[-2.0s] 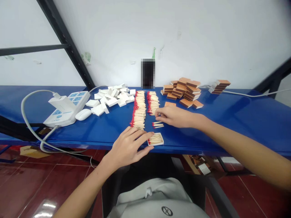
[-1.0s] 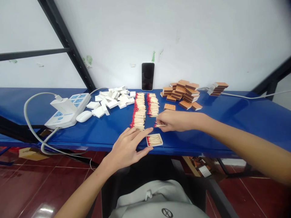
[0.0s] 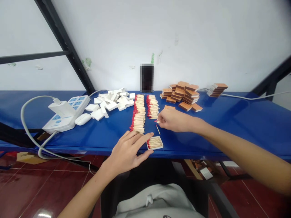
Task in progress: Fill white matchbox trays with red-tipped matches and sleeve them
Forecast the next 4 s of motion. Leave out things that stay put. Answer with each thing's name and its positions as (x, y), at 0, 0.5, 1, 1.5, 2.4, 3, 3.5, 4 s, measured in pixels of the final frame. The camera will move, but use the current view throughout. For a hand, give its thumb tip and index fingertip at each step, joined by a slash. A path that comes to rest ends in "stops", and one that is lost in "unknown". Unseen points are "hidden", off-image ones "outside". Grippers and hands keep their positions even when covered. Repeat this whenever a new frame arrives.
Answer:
small bunch of red-tipped matches: (158, 122) (159, 123) (155, 128) (156, 130) (154, 143) (154, 143) (155, 144) hidden
left hand: (151, 150)/(152, 135) (151, 150)/(152, 135) (151, 150)/(152, 136) (151, 151)/(152, 136) (151, 151)/(148, 145) (152, 151)/(150, 146) (152, 150)/(151, 144) (151, 150)/(154, 142)
right hand: (162, 125)/(165, 128) (161, 127)/(164, 126) (159, 131)/(165, 134) (159, 134)/(164, 134) (159, 144)/(157, 147) (158, 145)/(159, 146) (158, 143)/(158, 144) (165, 121)/(164, 118)

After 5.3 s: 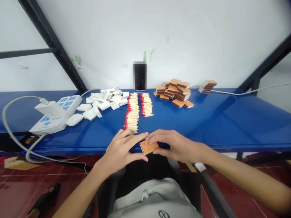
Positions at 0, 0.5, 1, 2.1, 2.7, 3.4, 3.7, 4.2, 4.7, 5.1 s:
orange matchbox sleeve: (149, 146) (225, 86) (207, 93) stops
white matchbox tray: hidden hidden (97, 114) (143, 138) (151, 142) (150, 142) (152, 145) stops
left hand: (148, 158)/(147, 135) (108, 120)/(107, 111) (103, 115)/(100, 106) (137, 142)/(143, 142) (146, 148)/(150, 140) (147, 148)/(146, 137) (150, 151)/(148, 139) stops
right hand: (156, 153)/(148, 148) (221, 87)/(222, 87) (205, 96)/(203, 93) (155, 117)/(154, 117) (152, 121)/(152, 122) (152, 118)/(153, 118) (151, 117)/(152, 119) (149, 119)/(150, 121) (150, 114)/(151, 117) (151, 117)/(152, 120)

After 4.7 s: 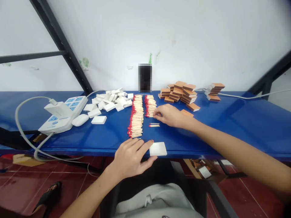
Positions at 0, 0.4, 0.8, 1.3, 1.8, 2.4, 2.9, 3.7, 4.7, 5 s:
white matchbox tray: (158, 149) (158, 149) (158, 149) (158, 149) (158, 149) (158, 149) (158, 149) (158, 149) (153, 142) (154, 144)
small bunch of red-tipped matches: (154, 125) (154, 125) (154, 125) (154, 125) (154, 125) (154, 125) (154, 125) (154, 126) (153, 140) (153, 142)
left hand: (155, 155)/(153, 142) (155, 155)/(153, 142) (155, 155)/(153, 142) (155, 155)/(153, 143) (154, 155)/(153, 142) (155, 155)/(153, 142) (154, 156)/(153, 143) (154, 155)/(153, 142) (152, 148)/(149, 138) (152, 149)/(149, 139)
right hand: (155, 116)/(156, 119) (156, 119)/(157, 122) (155, 117)/(154, 119) (152, 118)/(151, 119) (156, 121)/(154, 122) (153, 115)/(154, 117) (154, 116)/(156, 119) (153, 127)/(157, 125) (161, 139)/(159, 143) (157, 140)/(155, 141)

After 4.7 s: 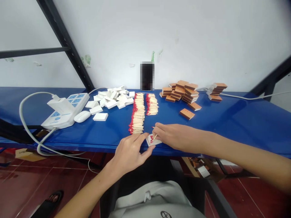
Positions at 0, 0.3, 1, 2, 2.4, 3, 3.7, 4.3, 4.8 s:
left hand: (152, 145)/(149, 136) (153, 146)/(150, 136) (152, 148)/(153, 136) (152, 148)/(151, 143) (150, 148)/(152, 143) (150, 148)/(153, 139) stops
right hand: (162, 137)/(160, 141) (158, 138)/(156, 139) (161, 142)/(160, 143) (161, 139)/(157, 143) (159, 146)/(155, 143) (158, 140)/(160, 140) (155, 115)/(155, 118) (157, 116)/(156, 119) (152, 114)/(151, 117)

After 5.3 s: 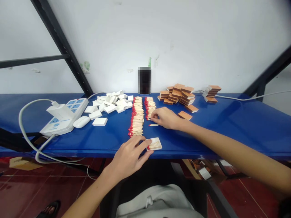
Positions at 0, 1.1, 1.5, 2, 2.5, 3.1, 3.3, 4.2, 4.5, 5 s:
right hand: (152, 119)/(153, 122) (154, 127)/(157, 128) (157, 128)/(155, 129) (155, 122)/(155, 123) (154, 119)/(155, 121) (156, 122)/(157, 124) (155, 120)/(156, 122) (156, 121)/(156, 124) (152, 116)/(151, 118) (151, 115)/(152, 114)

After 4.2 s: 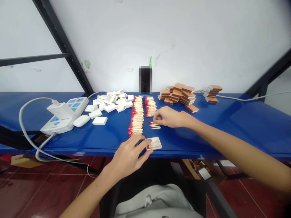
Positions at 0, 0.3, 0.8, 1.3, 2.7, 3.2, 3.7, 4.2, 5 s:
right hand: (156, 121)/(156, 124) (152, 116)/(152, 117) (151, 114)/(152, 114) (150, 115)/(152, 114) (153, 116)/(156, 118) (155, 119)/(150, 121) (152, 118)/(153, 119) (154, 127)/(152, 121) (159, 125)/(158, 127)

